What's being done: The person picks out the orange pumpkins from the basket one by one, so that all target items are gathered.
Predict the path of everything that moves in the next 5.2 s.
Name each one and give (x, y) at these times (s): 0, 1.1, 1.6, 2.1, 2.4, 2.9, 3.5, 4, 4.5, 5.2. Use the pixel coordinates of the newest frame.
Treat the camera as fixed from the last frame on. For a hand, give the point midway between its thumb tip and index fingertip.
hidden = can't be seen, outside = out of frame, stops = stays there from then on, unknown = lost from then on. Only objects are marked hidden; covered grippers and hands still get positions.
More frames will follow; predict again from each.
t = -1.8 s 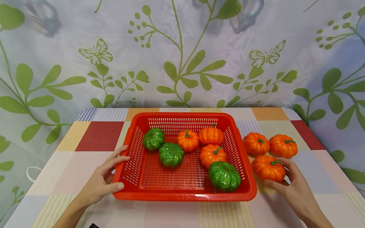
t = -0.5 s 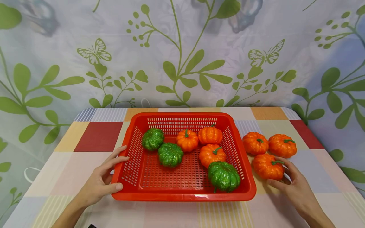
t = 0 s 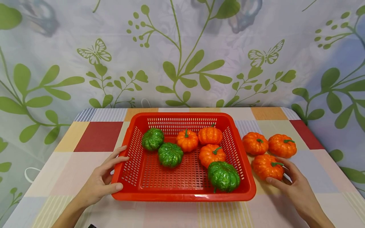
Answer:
orange pumpkin: (210, 136) (210, 136) (210, 136) (210, 136) (210, 136) (208, 136) (208, 136) (205, 135) stops
right hand: (273, 166) (288, 154) (243, 137) (218, 131) (209, 126) (204, 130) (206, 134) (207, 133) (203, 132) (202, 133)

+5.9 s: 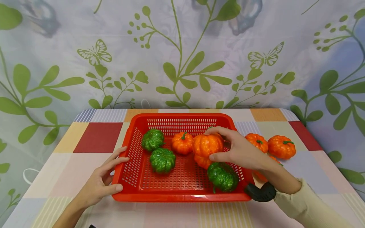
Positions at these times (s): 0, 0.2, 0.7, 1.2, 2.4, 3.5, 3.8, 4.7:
orange pumpkin: (208, 146) (213, 149) (225, 161) (233, 164) (257, 166) (305, 165) (308, 166) (298, 170)
right hand: (208, 147) (214, 148) (229, 163) (237, 155) (261, 164) (310, 162) (312, 163) (300, 166)

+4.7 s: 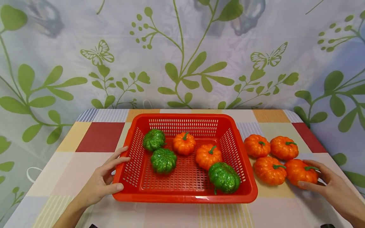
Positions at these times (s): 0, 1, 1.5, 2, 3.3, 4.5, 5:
orange pumpkin: (209, 157) (209, 157) (209, 157) (209, 157) (201, 155) (198, 155) (196, 154)
right hand: (303, 169) (307, 166) (298, 159) (252, 149) (198, 153) (196, 154) (193, 152)

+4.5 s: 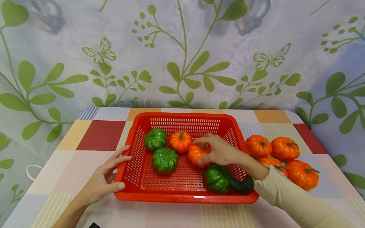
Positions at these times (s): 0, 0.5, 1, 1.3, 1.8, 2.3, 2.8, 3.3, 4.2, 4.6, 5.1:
orange pumpkin: (200, 155) (198, 154) (203, 149) (216, 152) (236, 159) (254, 168) (268, 179) (281, 188) (286, 204) stops
right hand: (198, 154) (195, 152) (200, 147) (212, 149) (232, 157) (250, 165) (271, 176) (286, 184) (290, 200) (291, 201) (294, 201)

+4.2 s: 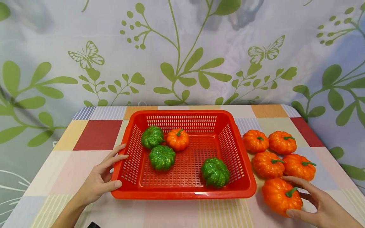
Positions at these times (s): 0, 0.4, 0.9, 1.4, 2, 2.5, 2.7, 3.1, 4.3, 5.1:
right hand: (287, 193) (289, 194) (291, 194) (291, 194) (297, 188) (294, 166) (279, 154) (241, 140) (182, 126) (181, 141)

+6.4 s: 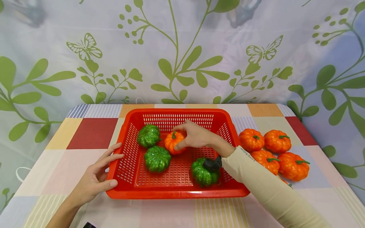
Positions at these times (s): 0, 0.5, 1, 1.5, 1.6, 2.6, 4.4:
orange pumpkin: (175, 143) (174, 138) (178, 141) (184, 148) (188, 151) (232, 164) hidden
right hand: (175, 141) (174, 137) (176, 140) (183, 148) (186, 150) (235, 165) unknown

